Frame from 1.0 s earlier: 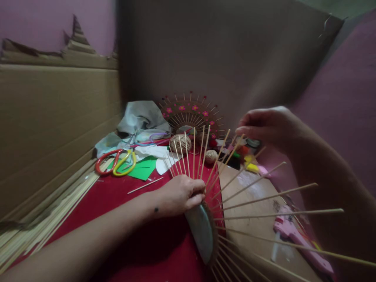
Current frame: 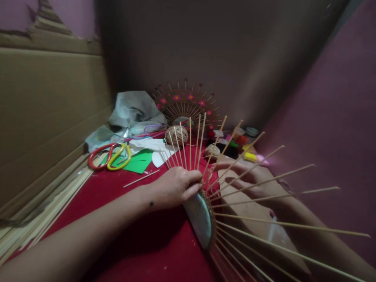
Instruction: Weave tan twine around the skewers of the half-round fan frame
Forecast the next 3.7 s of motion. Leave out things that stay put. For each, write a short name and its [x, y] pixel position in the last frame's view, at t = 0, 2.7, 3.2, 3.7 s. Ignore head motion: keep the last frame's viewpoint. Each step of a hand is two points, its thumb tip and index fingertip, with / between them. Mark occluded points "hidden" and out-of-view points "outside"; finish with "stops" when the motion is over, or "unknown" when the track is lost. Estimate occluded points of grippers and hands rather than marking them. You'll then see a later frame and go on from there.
half-round skewer fan frame: [207, 207] [213, 216] [214, 219] [214, 220]
tan twine strand: hidden [229, 189] [229, 192] [238, 196]
left hand: [201, 186]/[199, 191] [201, 192]/[214, 178] [201, 207]/[226, 185] [200, 204]/[228, 186]

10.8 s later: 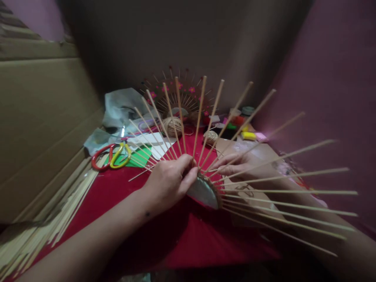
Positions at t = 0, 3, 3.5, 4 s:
half-round skewer fan frame: [206, 180] [202, 185] stops
left hand: [196, 171]/[194, 172] [201, 181]/[204, 174] [206, 183]/[208, 181] [200, 174]/[203, 177]

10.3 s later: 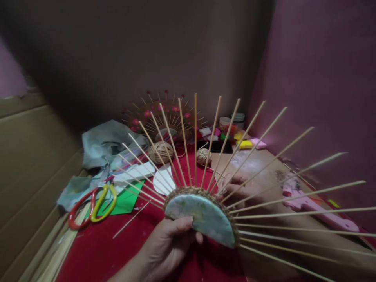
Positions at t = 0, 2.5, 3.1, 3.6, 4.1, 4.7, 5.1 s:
half-round skewer fan frame: [206, 207] [205, 215] [201, 210] [178, 202] [173, 201] [167, 203] [167, 210]
tan twine strand: hidden hidden hidden [217, 182] [224, 171] stops
left hand: [196, 220]/[199, 216] [189, 223]/[201, 212] [174, 200]/[183, 196] [156, 188]/[159, 185] [152, 190]/[153, 181] [149, 190]/[153, 181] [151, 194]/[157, 182]

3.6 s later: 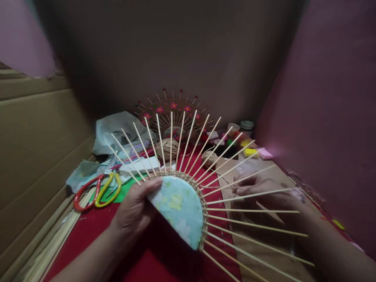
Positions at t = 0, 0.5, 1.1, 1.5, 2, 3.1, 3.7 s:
half-round skewer fan frame: [183, 197] [178, 196] [172, 197] [172, 204] [174, 210] [186, 171] [222, 154]
tan twine strand: [223, 183] [232, 174] [230, 173] [229, 175] [227, 171] [218, 187] hidden
left hand: [163, 181]/[167, 178] [159, 182]/[161, 173] [156, 182]/[160, 174] [158, 185]/[164, 175] [160, 187]/[170, 181] [161, 175]/[164, 164] [186, 185]/[190, 182]
right hand: [236, 191]/[236, 189] [263, 167]/[274, 174] [262, 162]/[270, 167] [270, 157]/[278, 162] [262, 152]/[268, 158] [225, 204]/[231, 205] [217, 175]/[215, 164]

